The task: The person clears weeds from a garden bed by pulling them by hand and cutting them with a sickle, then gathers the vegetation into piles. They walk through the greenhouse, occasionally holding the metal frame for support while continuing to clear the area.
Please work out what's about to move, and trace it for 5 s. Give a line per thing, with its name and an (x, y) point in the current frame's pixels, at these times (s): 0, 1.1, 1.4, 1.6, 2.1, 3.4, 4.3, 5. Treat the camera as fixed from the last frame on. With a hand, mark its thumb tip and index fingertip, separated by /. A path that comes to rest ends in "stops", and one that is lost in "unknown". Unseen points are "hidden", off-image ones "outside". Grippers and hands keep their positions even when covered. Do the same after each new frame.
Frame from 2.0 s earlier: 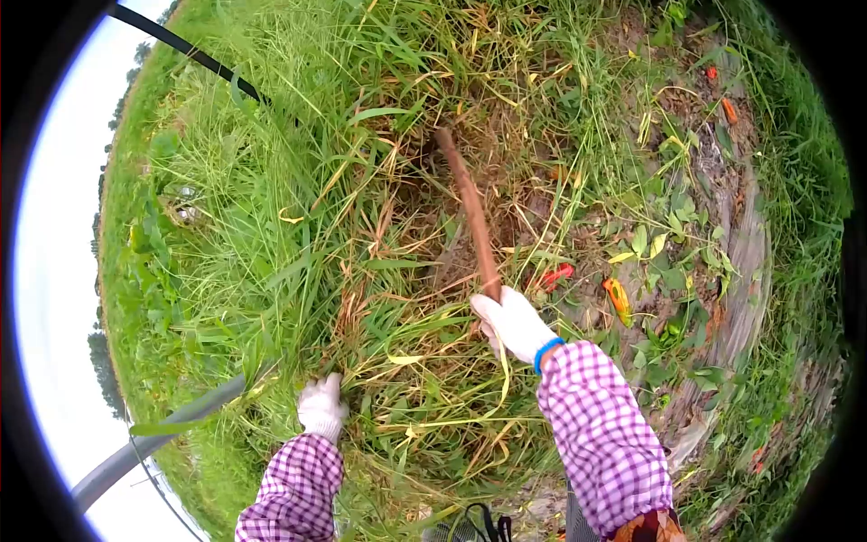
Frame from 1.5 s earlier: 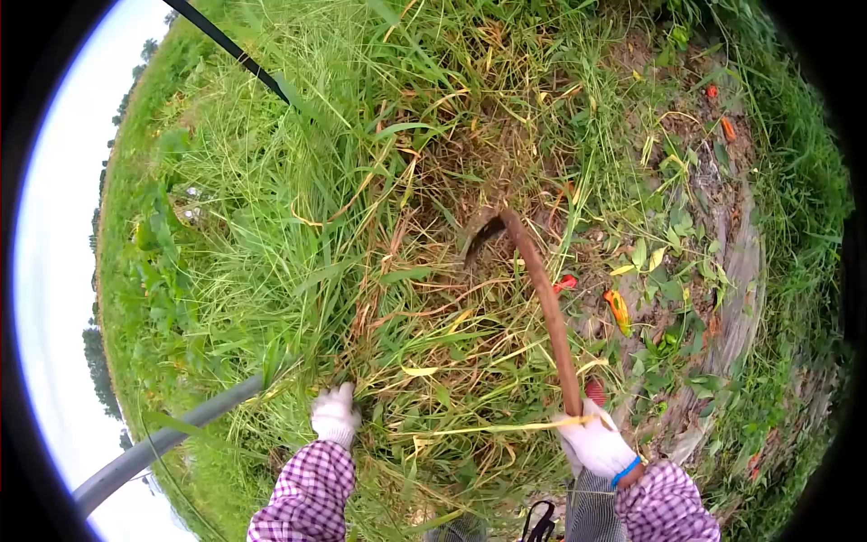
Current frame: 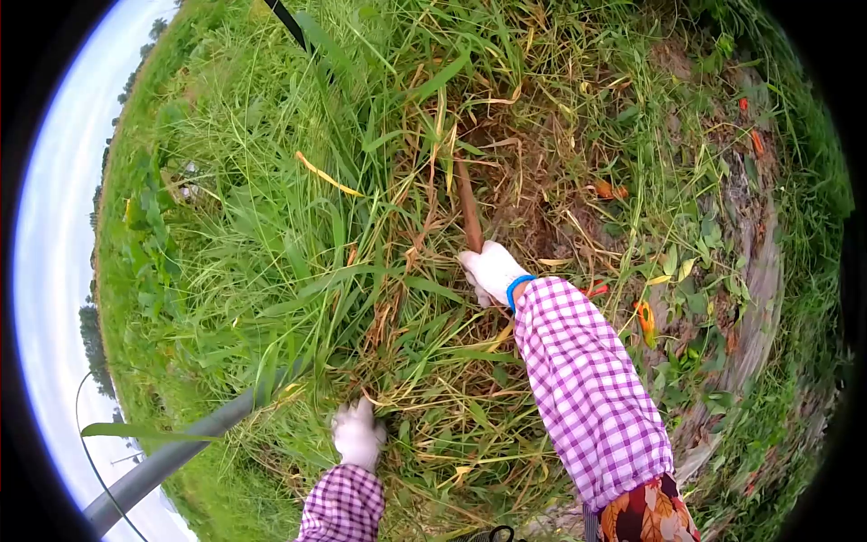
wooden-handled sickle: (466, 196) (540, 344) (547, 416) (526, 416) (602, 347) (486, 373) (624, 418) (642, 355)
bundle of green and dry weeds: (440, 400) (448, 419) (450, 430) (505, 435) (466, 405) (432, 445) (495, 444) (498, 433)
left hand: (380, 424)/(366, 403) (382, 475)/(372, 451) (375, 501)/(355, 474) (425, 387)/(471, 337) (434, 345)/(418, 331) (390, 420)/(389, 379) (476, 427)/(456, 360) (492, 397)/(483, 414)
right hand: (461, 255)/(468, 265) (566, 459)/(581, 466) outside outside (589, 504)/(596, 502) (515, 469)/(529, 475) (597, 540)/(606, 533) (631, 513)/(639, 510)

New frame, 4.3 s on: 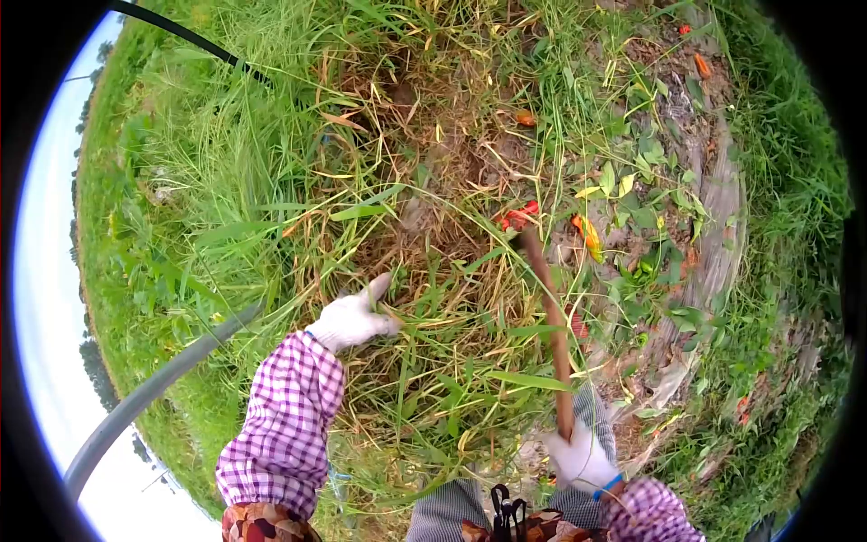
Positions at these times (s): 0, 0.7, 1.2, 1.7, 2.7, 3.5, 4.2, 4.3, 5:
wooden-handled sickle: (555, 318) (564, 256) (630, 373) (499, 301) (452, 349) (402, 253) (459, 271) (421, 259) (411, 314)
bundle of green and dry weeds: (427, 346) (447, 346) (435, 352) (406, 344) (376, 369) (361, 357) (375, 358) (374, 351) (362, 352)
left hand: (399, 325)/(382, 273) (434, 312)/(426, 328) (415, 334)/(413, 329) (397, 343)/(396, 334) (350, 394)/(345, 371) (351, 400)/(349, 370) (354, 399)/(354, 366) (354, 398)/(355, 366) (365, 394)/(361, 367)
right hand: (547, 445)/(559, 440) (577, 416)/(589, 415) (668, 499)/(679, 477) (551, 396)/(567, 389) (483, 440)/(494, 439) (402, 314)/(409, 321) (470, 367)/(482, 370) (432, 342)/(443, 346) (426, 366)/(438, 377)

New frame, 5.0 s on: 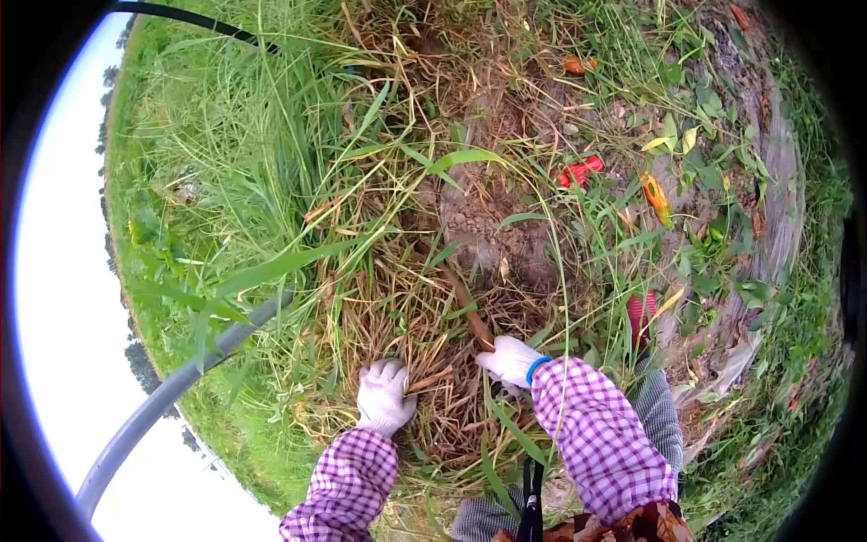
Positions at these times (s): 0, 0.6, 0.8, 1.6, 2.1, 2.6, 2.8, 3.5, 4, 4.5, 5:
wooden-handled sickle: (463, 301) (475, 357) (498, 417) (548, 467) (529, 455) (448, 514) (486, 495) (510, 435) (582, 509) (484, 447) (496, 502)
bundle of green and dry weeds: (406, 346) (383, 360) (386, 385) (449, 397) (436, 409) (389, 435) (408, 425) (407, 413) (415, 428) (416, 409) (418, 432)
left hand: (411, 395)/(405, 365) (412, 419)/(402, 389) (387, 423)/(376, 396) (446, 438)/(414, 427) (436, 485)/(416, 472) (351, 505)/(339, 496) (363, 498)/(349, 488) (338, 491)/(321, 476) (386, 503)/(368, 489) (402, 503)/(386, 488) (405, 519)/(396, 500)
right hand: (482, 362)/(496, 375) (486, 408)/(506, 415) (530, 510)/(549, 501) (546, 509)/(555, 511) (541, 523)/(556, 513) outside outside (532, 495)/(544, 484) outside (496, 515)/(514, 500) (484, 535)/(501, 525)

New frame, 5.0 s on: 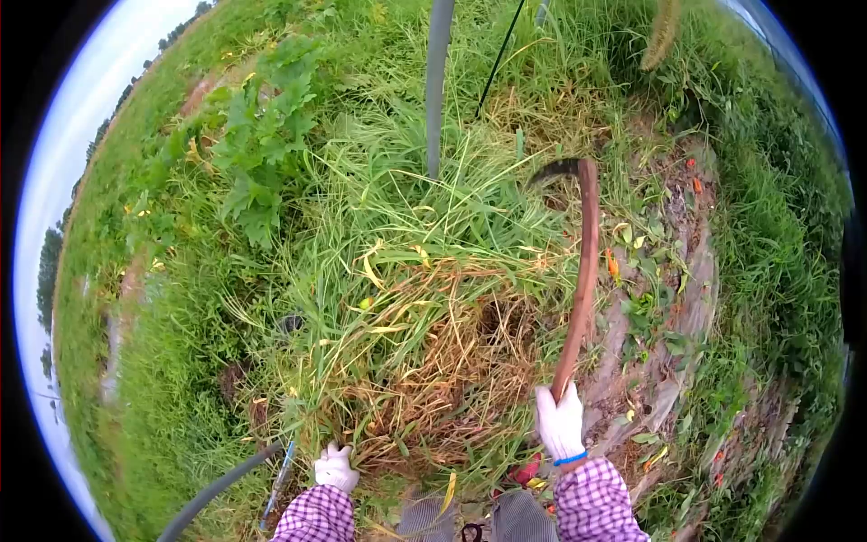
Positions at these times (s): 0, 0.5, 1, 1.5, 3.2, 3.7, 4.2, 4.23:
wooden-handled sickle: (588, 264) (573, 416) (616, 293) (485, 276) (493, 422) outside hidden hidden
bundle of green and dry weeds: (427, 352) (424, 365) (438, 360) (427, 369) (441, 377) (563, 461) hidden hidden
left hand: (354, 476)/(348, 450) (341, 462)/(327, 446) (370, 459)/(357, 436) (374, 464)/(362, 443) (393, 413)/(390, 408) (495, 481)/(510, 470) unknown
right hand: (540, 386)/(547, 389) (551, 527)/(562, 519) (556, 370)/(559, 375) (476, 350)/(480, 362) (487, 498)/(502, 496) outside unknown

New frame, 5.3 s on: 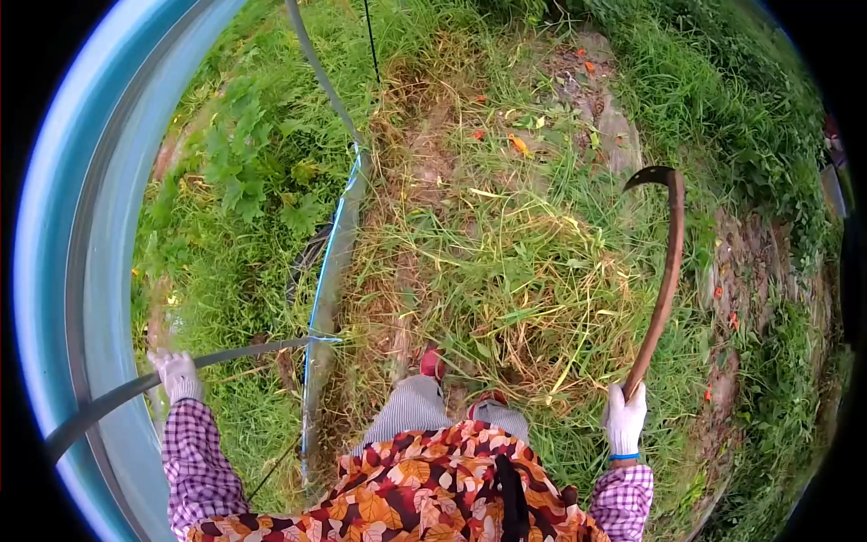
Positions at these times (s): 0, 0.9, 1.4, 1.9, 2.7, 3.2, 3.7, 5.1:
wooden-handled sickle: (672, 264) (434, 278) (677, 366) (715, 383) (629, 157) (482, 273) (726, 417) (680, 420)
bundle of green and dry weeds: (542, 298) (542, 298) (599, 311) (639, 304) (601, 273) (601, 273) (668, 309) (666, 327)
left hand: (176, 360)/(169, 342) (181, 366)/(179, 366) (185, 361)/(181, 358) (184, 360)/(181, 359) (186, 368)/(181, 367) (183, 370)/(179, 370) (188, 359)/(184, 359) (186, 341)/(184, 344)
right hand: (615, 385)/(620, 386) (457, 325)/(467, 328) (690, 454)/(700, 452) (680, 427)/(678, 435) (594, 258)/(603, 261) (489, 315)/(493, 326) (692, 480)/(699, 486) (622, 477)/(624, 485)

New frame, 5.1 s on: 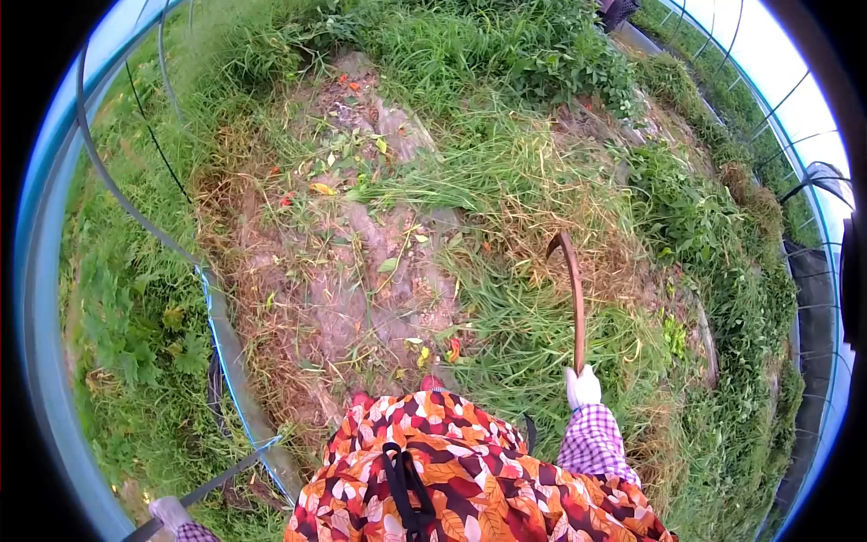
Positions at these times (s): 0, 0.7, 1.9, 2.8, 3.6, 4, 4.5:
wooden-handled sickle: (577, 291) (584, 301) (364, 323) (264, 361) (262, 301) (322, 462) (296, 318)
left hand: (165, 502)/(166, 506) (175, 511)/(174, 515) (176, 511)/(173, 513) (173, 516)/(169, 512) (178, 525)/(171, 520) (178, 525)/(172, 519) (175, 515)/(174, 516)
right hand: (569, 370)/(580, 374) (574, 337)/(573, 349) (392, 364)/(400, 371) (284, 393)/(296, 389) (277, 356)/(286, 358) (355, 473)/(368, 471) (308, 372)/(315, 374)

